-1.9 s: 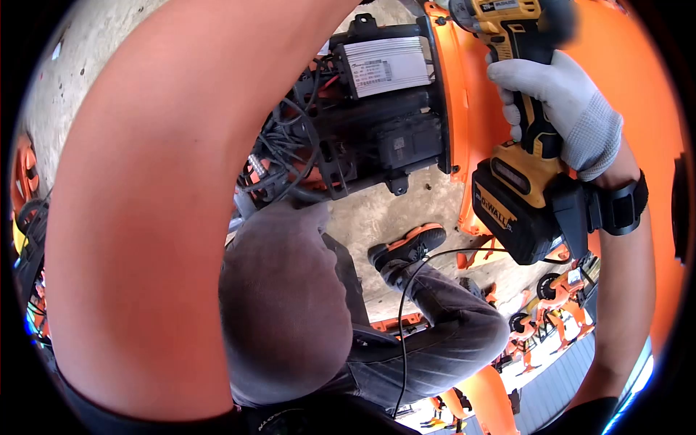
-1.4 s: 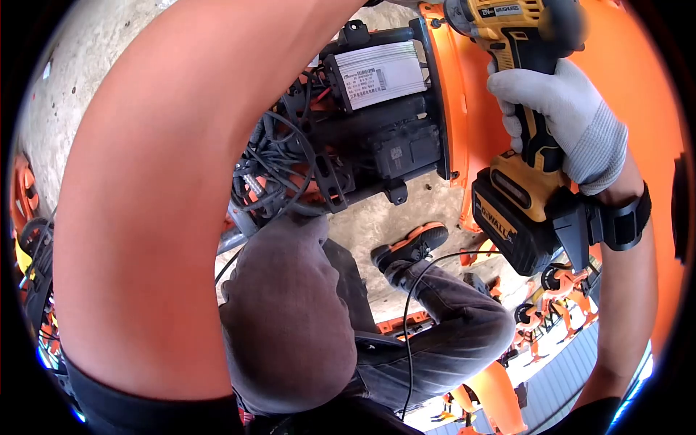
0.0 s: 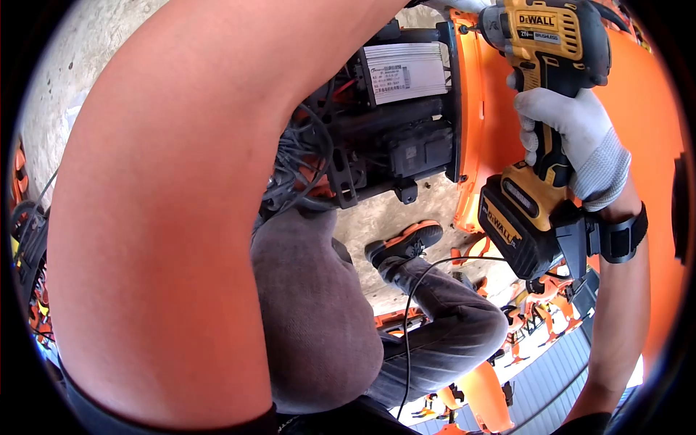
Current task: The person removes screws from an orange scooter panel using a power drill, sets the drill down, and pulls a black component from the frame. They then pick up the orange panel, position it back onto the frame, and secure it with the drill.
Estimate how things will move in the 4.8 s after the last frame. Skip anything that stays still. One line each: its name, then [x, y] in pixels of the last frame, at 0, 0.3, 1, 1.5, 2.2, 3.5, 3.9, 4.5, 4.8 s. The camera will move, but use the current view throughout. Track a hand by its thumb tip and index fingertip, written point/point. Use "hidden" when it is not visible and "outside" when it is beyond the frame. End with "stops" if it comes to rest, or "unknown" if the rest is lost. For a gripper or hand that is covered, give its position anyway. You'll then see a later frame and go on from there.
yellow and black DeWalt drill: [547, 120] [546, 118] [546, 116] [539, 112] [532, 110] [520, 350] [493, 310] [493, 271] [491, 266]
left hand: [470, 10]/[461, 14] [471, 11]/[462, 15] [475, 16]/[466, 18] [476, 14]/[468, 14] [471, 15]/[466, 16] outside [566, 324]/[557, 298] [500, 308]/[496, 273] [496, 300]/[497, 269]
right hand: [524, 101]/[518, 98] [523, 100]/[518, 93] [522, 96]/[513, 88] [519, 87]/[511, 91] [515, 87]/[511, 90] [491, 328]/[509, 317] [471, 297]/[486, 290] [471, 274]/[486, 249] [466, 274]/[489, 256]

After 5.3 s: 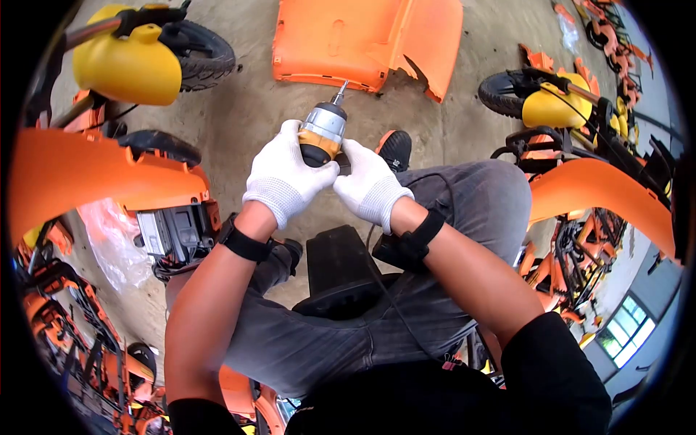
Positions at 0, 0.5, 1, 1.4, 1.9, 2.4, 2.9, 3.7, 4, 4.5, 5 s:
yellow and black DeWalt drill: [322, 136] [378, 144] [407, 169] [400, 173] [401, 164] [398, 170] stops
black plastic storage bucket: [343, 274] [343, 274] [343, 274] [343, 274] [343, 274] [343, 274] [348, 292] [335, 251] [340, 244] [345, 272] [333, 233]
left hand: [333, 161]/[301, 129] [390, 170]/[366, 127] [426, 206]/[415, 161] [409, 210]/[397, 163] [418, 162]/[403, 137] [554, 68]/outside [355, 303]/[350, 282] [371, 284]/[369, 281] [377, 263]/[372, 262] [356, 234]/[356, 227] [366, 247]/[359, 240]
right hand: [337, 168]/[338, 140] [388, 114]/[376, 123] [432, 155]/[421, 160] [412, 159]/[412, 174] [422, 144]/[423, 160] [458, 158]/[461, 155] [387, 305]/[386, 296] [344, 314]/[337, 311] [338, 311]/[336, 310] [373, 293]/[369, 278] [333, 288]/[340, 285]

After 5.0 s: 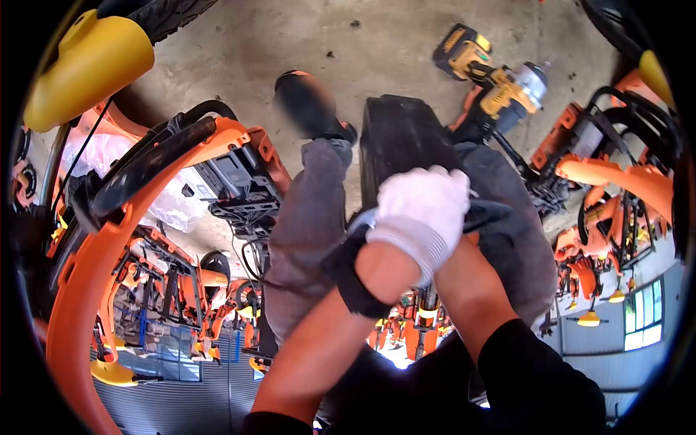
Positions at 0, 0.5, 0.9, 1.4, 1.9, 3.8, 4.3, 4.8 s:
black plastic storage bucket: [411, 163] [408, 155] [407, 151] [411, 153] [420, 152] [443, 232] stops
handful of black screws: hidden hidden hidden hidden hidden [645, 179] [624, 206] hidden
left hand: [453, 202]/[446, 191] [448, 202]/[448, 193] [447, 204]/[448, 192] [450, 204]/[449, 194] [456, 204]/[442, 194] [589, 100]/[575, 113] [664, 175]/[668, 185] unknown
right hand: [406, 198]/[412, 192] [405, 202]/[411, 198] [403, 199]/[408, 195] [407, 194]/[409, 190] [400, 199]/[393, 191] unknown

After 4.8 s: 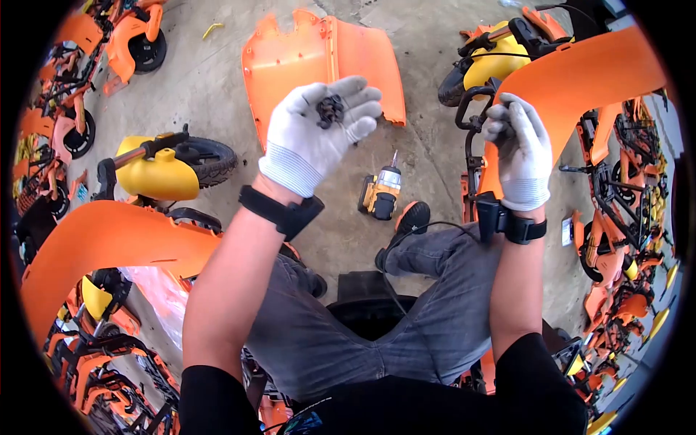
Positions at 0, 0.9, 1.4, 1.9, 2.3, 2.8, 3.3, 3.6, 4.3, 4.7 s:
handful of black screws: [329, 111] [377, 139] [411, 122] [449, 106] [428, 110] [419, 110] [395, 97] [378, 90] [332, 73] [356, 73]
left hand: [321, 84]/[366, 80] [387, 113]/[398, 111] [433, 100]/[438, 124] [450, 72]/[473, 81] [425, 75]/[453, 78] [406, 74]/[442, 78] [438, 82]/[446, 91] [397, 72]/[406, 72] [273, 41]/[350, 28] [297, 37]/[381, 30]
right hand: [519, 105]/[502, 94] [557, 176]/[551, 178] [527, 200]/[525, 205] [578, 132]/[572, 132] [458, 124]/[456, 110] [449, 100]/[445, 90] [334, 154]/[340, 155] [268, 171]/[276, 164] [365, 102]/[374, 88] [371, 84]/[374, 78]

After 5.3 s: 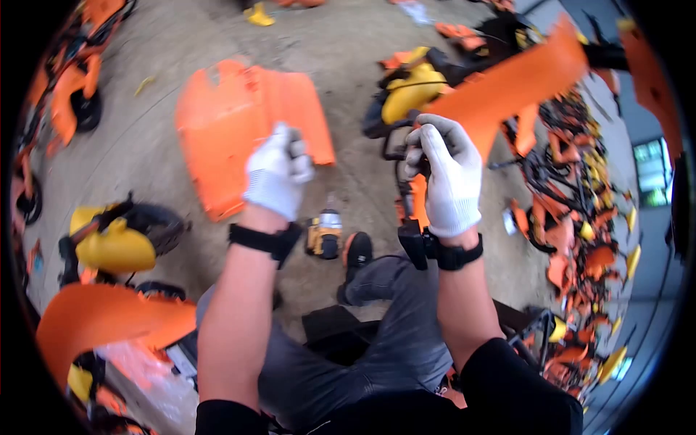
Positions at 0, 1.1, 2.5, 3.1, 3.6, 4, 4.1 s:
curved orange scooter panel with slot: [495, 98] [490, 109] [499, 72] [502, 86] [475, 116] [417, 117] [415, 118]
left hand: [281, 117]/[300, 131] [517, 82]/[503, 58] [553, 42]/[530, 45] [560, 37]/[533, 41] [519, 42]/[500, 45] [418, 143]/[417, 146] [405, 174]/[401, 178]
right hand: [430, 128]/[421, 122] [459, 202]/[454, 217] [466, 190]/[460, 194] [453, 169]/[450, 172] [446, 172]/[445, 180] stops

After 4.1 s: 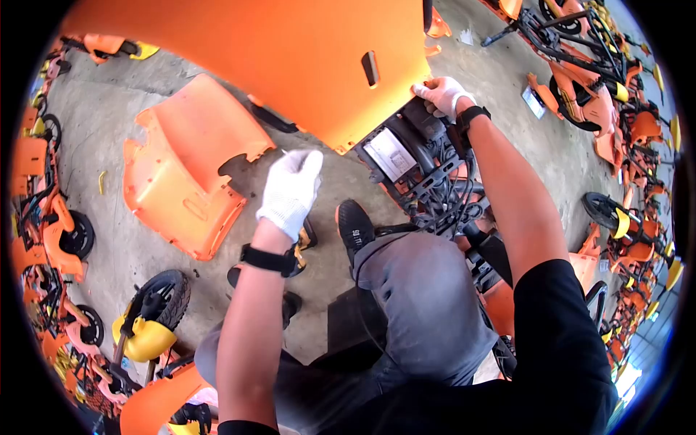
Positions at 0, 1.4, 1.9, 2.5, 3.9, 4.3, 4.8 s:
yellow and black DeWalt drill: [300, 248] [300, 248] [300, 248] [300, 248] [300, 244] [281, 238] [293, 257]
curved orange scooter panel with slot: [310, 49] [286, 54] [284, 55] [284, 52] [292, 119] stops
left hand: [316, 147]/[318, 151] [344, 136]/[343, 141] [345, 140]/[345, 146] [344, 140]/[345, 144] [136, 175]/[156, 159] [132, 181]/[155, 157] [150, 174]/[162, 161]
right hand: [411, 84]/[420, 93] [428, 79]/[426, 79] [429, 78]/[427, 78] [429, 75]/[426, 78] [304, 247]/[298, 227] [282, 242]/[285, 229] [278, 273]/[278, 250]

